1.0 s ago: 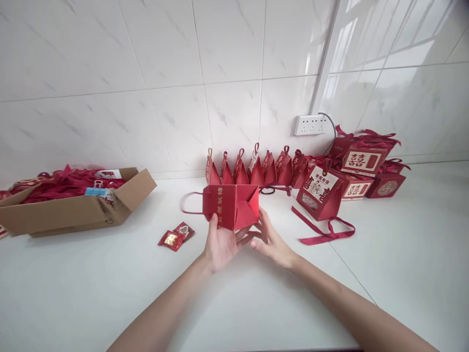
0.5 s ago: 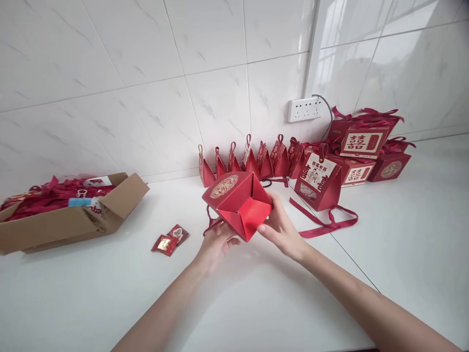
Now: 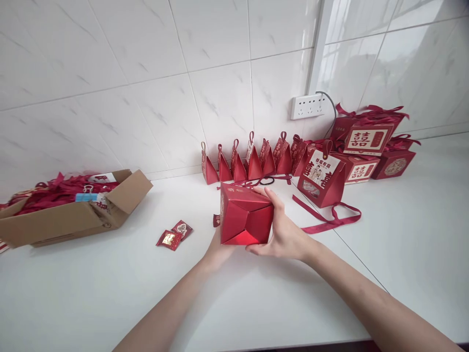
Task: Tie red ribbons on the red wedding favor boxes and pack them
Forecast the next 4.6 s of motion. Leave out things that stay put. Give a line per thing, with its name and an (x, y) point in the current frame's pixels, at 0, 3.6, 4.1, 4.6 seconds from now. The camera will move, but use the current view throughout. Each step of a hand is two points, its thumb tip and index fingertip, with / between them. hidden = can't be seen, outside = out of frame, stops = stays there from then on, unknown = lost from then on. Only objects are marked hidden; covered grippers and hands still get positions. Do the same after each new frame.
red wedding favor box with cord handle: (245, 215) (258, 237) (251, 205) (244, 221)
left hand: (252, 227)/(250, 213) (238, 257)/(230, 210) (236, 242)/(226, 204) (223, 218)/(215, 208)
right hand: (248, 248)/(265, 183) (279, 215)/(273, 220) (252, 232)/(265, 184) (256, 229)/(260, 213)

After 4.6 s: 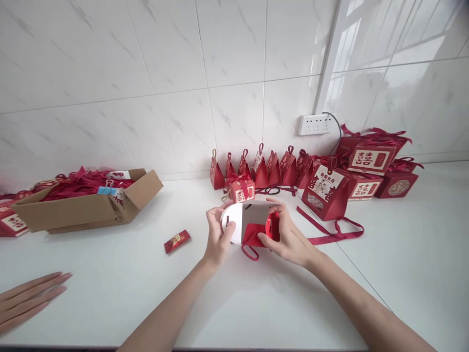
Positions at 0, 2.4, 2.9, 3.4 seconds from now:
red wedding favor box with cord handle: (251, 224) (269, 241) (269, 245) (269, 249)
red and gold candy packet: (177, 242) (219, 224) (219, 230) (204, 217)
left hand: (232, 220)/(225, 210) (277, 272)/(255, 209) unknown
right hand: (262, 233)/(267, 218) (224, 224)/(225, 222) (235, 228)/(227, 228) (220, 229)/(222, 229)

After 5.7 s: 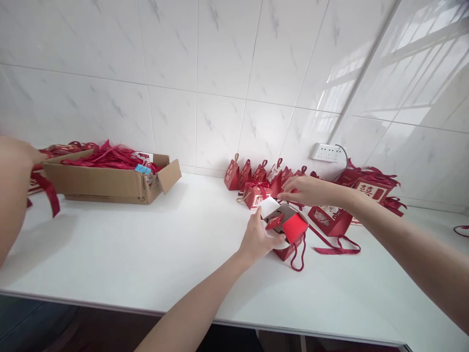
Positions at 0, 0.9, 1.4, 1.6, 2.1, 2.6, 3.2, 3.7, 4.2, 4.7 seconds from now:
red wedding favor box with cord handle: (284, 231) (304, 231) (312, 236) (317, 244) (320, 245) (329, 247) (335, 239) (316, 233) stops
red satin ribbon: (337, 249) (337, 249) (337, 249) (337, 249) (337, 249) (337, 249) (337, 249) (337, 249) (343, 244) (315, 231)
left hand: (286, 236)/(262, 207) (276, 224)/(272, 211) (285, 236)/(290, 221) (284, 231)/(293, 235) (291, 235)/(293, 216) (282, 229)/(285, 211) (287, 238)/(274, 221) (280, 230)/(273, 227) (278, 228)/(282, 215) (312, 236)/(314, 250)
right hand: (277, 197)/(291, 206) (292, 230)/(283, 205) (289, 233)/(277, 208) (287, 227)/(276, 220) (284, 220)/(275, 224) (284, 215)/(275, 223) (318, 216)/(296, 214) (292, 229)/(291, 209) (317, 235)/(311, 231) (319, 248)/(319, 257)

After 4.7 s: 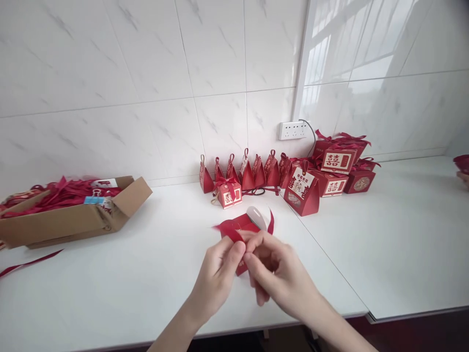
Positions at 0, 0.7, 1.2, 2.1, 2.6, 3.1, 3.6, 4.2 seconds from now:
red wedding favor box with cord handle: (240, 238) (246, 252) (245, 264) (244, 269) (244, 267) (245, 265) (242, 263) (239, 264)
red satin ribbon: (239, 237) (187, 310) (194, 314) (219, 293) (212, 282) (211, 280) (210, 285) (206, 289)
left hand: (242, 241)/(253, 251) (224, 236)/(223, 241) (225, 244)/(218, 254) (232, 193)/(234, 200) (253, 227)/(244, 229) (253, 226)/(245, 222) (248, 225)/(246, 216) (246, 224)/(245, 221)
right hand: (244, 253)/(250, 262) (240, 226)/(241, 234) (239, 236)/(228, 241) (242, 192)/(242, 178) (250, 230)/(251, 230) (252, 215)/(245, 219) (247, 225)/(243, 223) (254, 222)/(249, 220)

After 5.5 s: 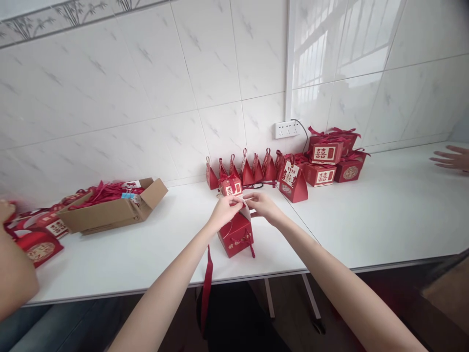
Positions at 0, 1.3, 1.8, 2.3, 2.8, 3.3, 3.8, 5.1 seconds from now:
red satin ribbon: (210, 256) (240, 210) (249, 199) (242, 188) (232, 180) (226, 190) (227, 193) (243, 212)
left hand: (243, 202)/(245, 203) (205, 221)/(199, 232) (199, 174)/(204, 183) (238, 170)/(236, 165) (224, 164)/(227, 169) (229, 166)/(230, 174) (229, 169)/(231, 179) (200, 220)/(205, 226)
right hand: (243, 201)/(241, 201) (280, 149)/(274, 144) (255, 143)/(253, 137) (226, 144)/(222, 138) (231, 158)/(233, 164) (229, 193)/(235, 190) (229, 196)/(242, 193) (287, 207)/(289, 205)

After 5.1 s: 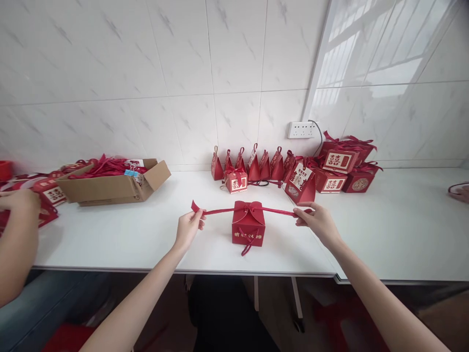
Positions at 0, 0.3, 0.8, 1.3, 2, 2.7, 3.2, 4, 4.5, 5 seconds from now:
red satin ribbon: (248, 208) (249, 209) (250, 212) (250, 215) (252, 204) (252, 210) (252, 217) (252, 224) (249, 227) (250, 221)
left hand: (204, 210)/(207, 217) (220, 211)/(218, 205) (233, 212)/(226, 221) (229, 215)/(223, 224) (253, 169)/(244, 179) (214, 181)/(209, 179) (245, 217)/(233, 222) (238, 224)/(226, 234) (239, 226)/(232, 230) (247, 224)/(244, 220)
right hand: (294, 209)/(296, 207) (279, 207)/(279, 207) (264, 215)/(272, 222) (271, 216)/(280, 224) (255, 166)/(275, 174) (298, 172)/(298, 183) (257, 218)/(269, 225) (271, 222)/(268, 229) (253, 219)/(246, 222) (251, 220)/(246, 220)

